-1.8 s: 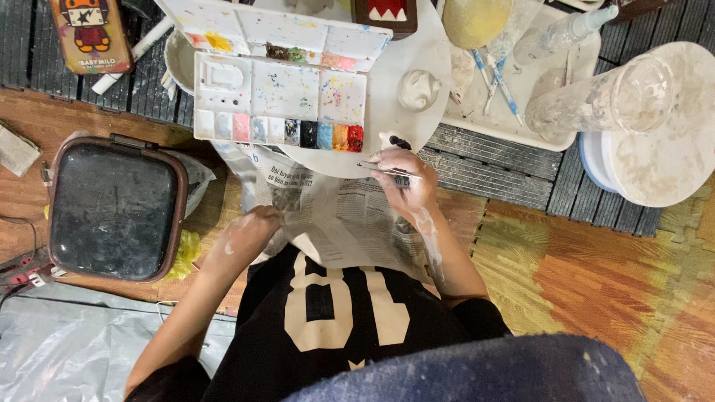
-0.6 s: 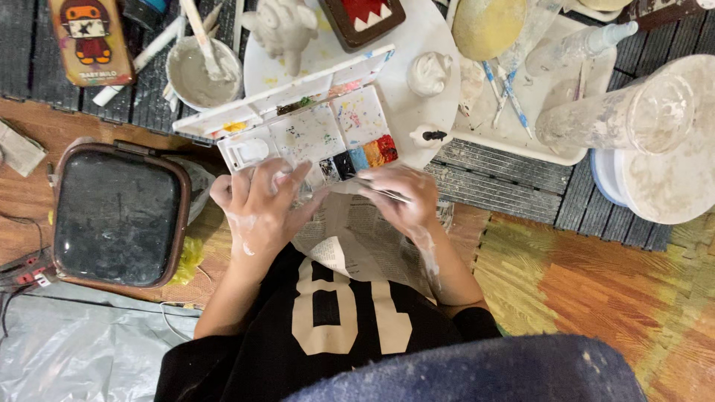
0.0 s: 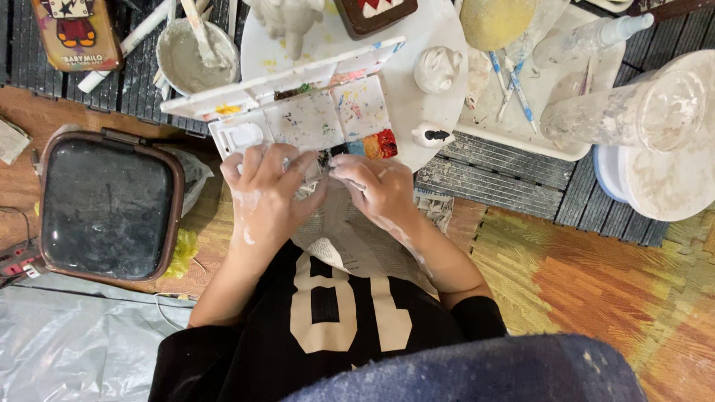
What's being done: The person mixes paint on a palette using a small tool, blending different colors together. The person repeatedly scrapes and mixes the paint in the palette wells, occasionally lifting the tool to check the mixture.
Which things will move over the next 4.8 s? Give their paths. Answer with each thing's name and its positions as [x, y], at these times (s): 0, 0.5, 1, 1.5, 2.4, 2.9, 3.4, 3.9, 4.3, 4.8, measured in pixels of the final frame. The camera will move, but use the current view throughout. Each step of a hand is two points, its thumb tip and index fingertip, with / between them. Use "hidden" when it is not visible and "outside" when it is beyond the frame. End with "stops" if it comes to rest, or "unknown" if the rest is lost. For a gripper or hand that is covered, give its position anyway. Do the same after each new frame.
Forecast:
white folding paint palette: [296, 112] [301, 118] [313, 124] stops
thin metal mixing tool: [349, 179] [368, 173] [366, 171] [388, 168] [416, 223] [443, 216] [381, 169] [365, 157] [380, 149] [397, 152]
left hand: [319, 181]/[312, 157] [330, 191]/[317, 161] [345, 192]/[328, 163] [337, 184]/[333, 168] [398, 230]/[394, 218] [384, 231]/[384, 225] [354, 195]/[343, 172] [348, 191]/[332, 160] [354, 193]/[336, 165] [338, 169]/[334, 164]
right hand: [337, 175]/[345, 172] [347, 172]/[361, 160] [352, 169]/[365, 165] [371, 165]/[389, 161] [414, 224]/[431, 218] [439, 212]/[450, 210] [363, 170]/[373, 156] [352, 162]/[361, 152] [359, 154]/[373, 145] [375, 149]/[389, 144]

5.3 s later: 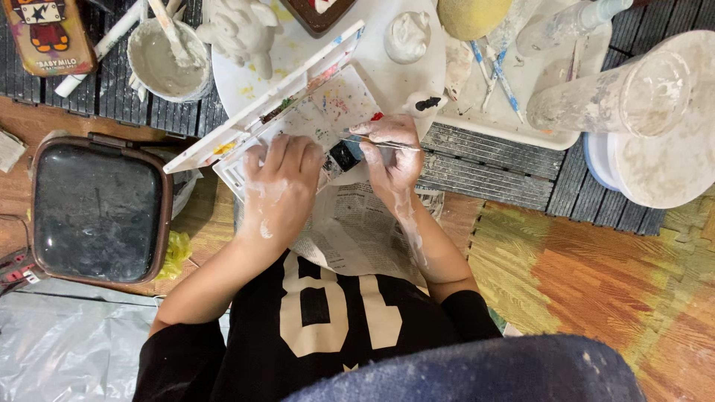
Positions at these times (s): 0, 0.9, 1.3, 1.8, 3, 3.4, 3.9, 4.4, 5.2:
thin metal mixing tool: [383, 143] [364, 152] [348, 157] [351, 154] [355, 157] [353, 161] [352, 161] [357, 176] [360, 176]
left hand: [310, 169]/[311, 151] [303, 159]/[310, 146] [328, 199]/[310, 152] [327, 196]/[308, 151] [326, 199]/[311, 153] [324, 195]/[313, 156] [328, 190]/[312, 157] stops
right hand: [360, 141]/[376, 135] [346, 155]/[358, 142] [328, 165]/[342, 152] [336, 153]/[351, 147] [335, 160]/[351, 150] [335, 162]/[348, 154] [337, 162]/[345, 155] [350, 186]/[356, 181] [351, 179]/[360, 175]

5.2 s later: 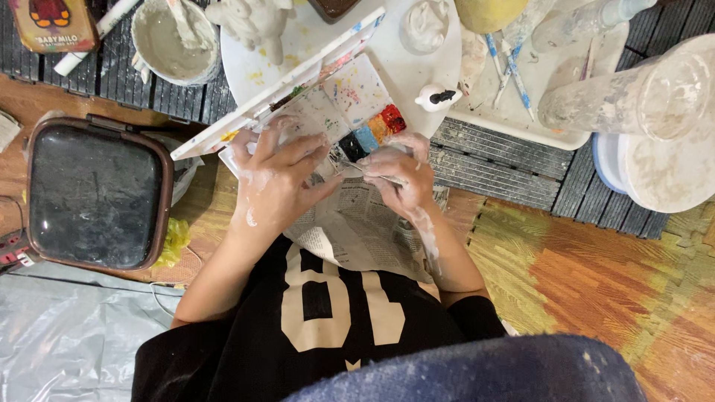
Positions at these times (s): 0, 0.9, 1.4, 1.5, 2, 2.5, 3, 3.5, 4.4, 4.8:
right hand: [358, 173]/[367, 170] [346, 174]/[352, 173] [352, 166]/[356, 167] [353, 162]/[359, 160] [357, 167]/[369, 163] [360, 165]/[369, 164] [356, 164]/[366, 161] [353, 168]/[361, 166] [353, 165]/[361, 164] [343, 168]/[351, 164]

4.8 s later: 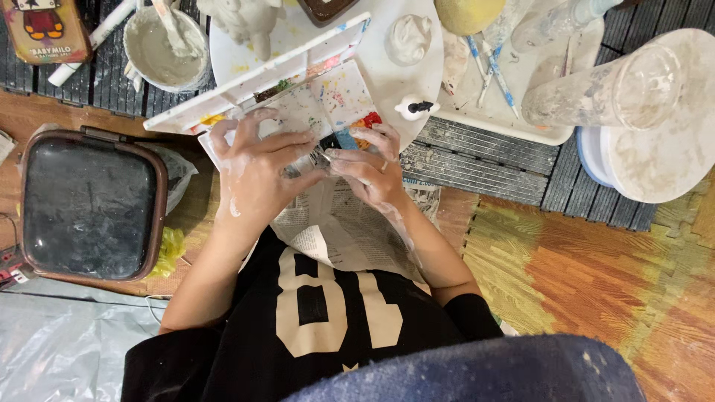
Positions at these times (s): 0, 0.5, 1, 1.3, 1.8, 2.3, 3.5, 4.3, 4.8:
thin metal mixing tool: [343, 170] [345, 172] [362, 186] [383, 221] [419, 184] [411, 188] [416, 188] [405, 177] [366, 175]
left hand: [321, 176]/[310, 146] [321, 173]/[309, 147] [334, 187]/[324, 166] [354, 221]/[349, 212] [348, 191]/[342, 157] [342, 162]/[343, 153] [353, 150]/[349, 140] [272, 183]/[253, 170] [269, 197]/[272, 190]
right hand: [330, 168]/[337, 164] [334, 169]/[344, 168] [347, 173]/[359, 176] [381, 226]/[389, 219] [421, 182]/[420, 177] [410, 186]/[412, 179] [416, 185]/[419, 182] [399, 180]/[407, 170] [359, 176]/[366, 165]

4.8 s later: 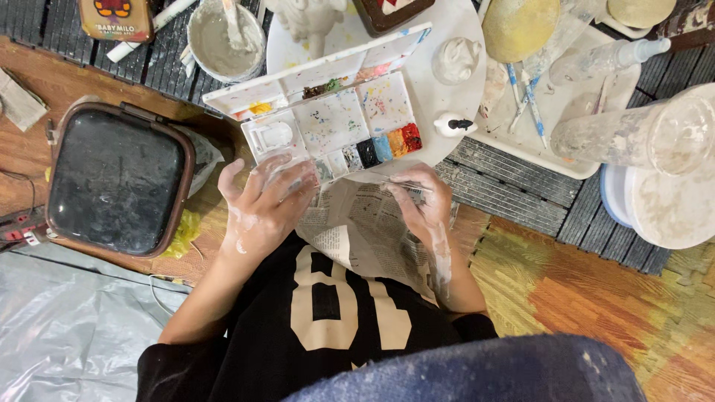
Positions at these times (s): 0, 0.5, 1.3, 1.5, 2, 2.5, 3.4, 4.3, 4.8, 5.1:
white folding paint palette: [327, 108] [330, 119] [331, 117] [331, 117] [331, 117] [331, 118] stops
thin metal mixing tool: [397, 185] [326, 173] [316, 170] [318, 167] [315, 162] [330, 180] [344, 187] [355, 182] [350, 192] [349, 193]
left hand: [305, 191]/[310, 184] [318, 198]/[300, 168] [320, 196]/[301, 170] [321, 192]/[299, 170] [320, 193]/[301, 167] [321, 195]/[299, 162] [327, 192]/[299, 162] [323, 194]/[305, 167] [309, 189]/[307, 168] [313, 193]/[307, 167]
right hand: [389, 185]/[398, 175] [318, 186]/[317, 166] [317, 178]/[314, 169] [322, 173]/[314, 166] [311, 168]/[305, 159] [322, 190]/[320, 180] [337, 186]/[345, 188] [338, 191]/[348, 179] [341, 203]/[342, 193] [335, 199]/[340, 190]

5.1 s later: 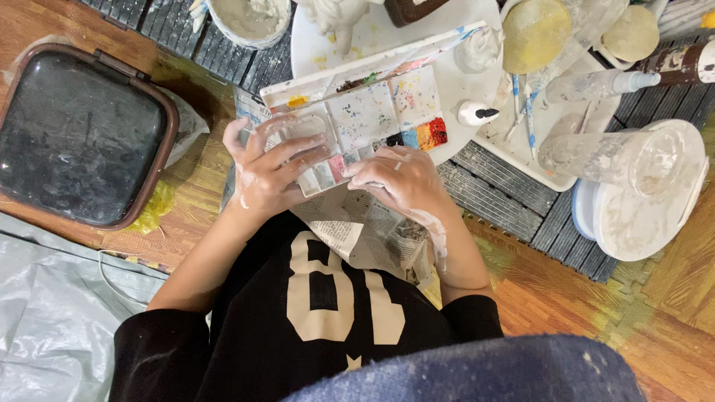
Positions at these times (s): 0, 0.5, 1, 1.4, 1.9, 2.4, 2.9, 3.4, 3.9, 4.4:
white folding paint palette: [357, 106] [358, 104] [358, 106] [357, 106] [355, 106] [358, 107] [358, 107] [358, 107] [360, 108] [376, 121]
thin metal mixing tool: [366, 182] [374, 176] [376, 175] [368, 180] [361, 177] [370, 180] [366, 172] [367, 176] [372, 180] [405, 191]
left hand: [322, 179]/[322, 150] [323, 185]/[322, 152] [325, 183]/[321, 153] [322, 179]/[320, 151] [320, 173]/[316, 149] [318, 177]/[319, 149] [319, 180]/[320, 151] [319, 182]/[320, 149] [324, 181]/[323, 154] [353, 224]/[342, 178]
right hand: [350, 187]/[359, 178] [347, 175]/[366, 171] [352, 175]/[368, 170] [349, 187]/[362, 176] [347, 189]/[354, 187] [353, 187]/[364, 175] [345, 173]/[361, 166] [348, 180]/[361, 168] [352, 175]/[363, 175] [386, 182]/[396, 179]

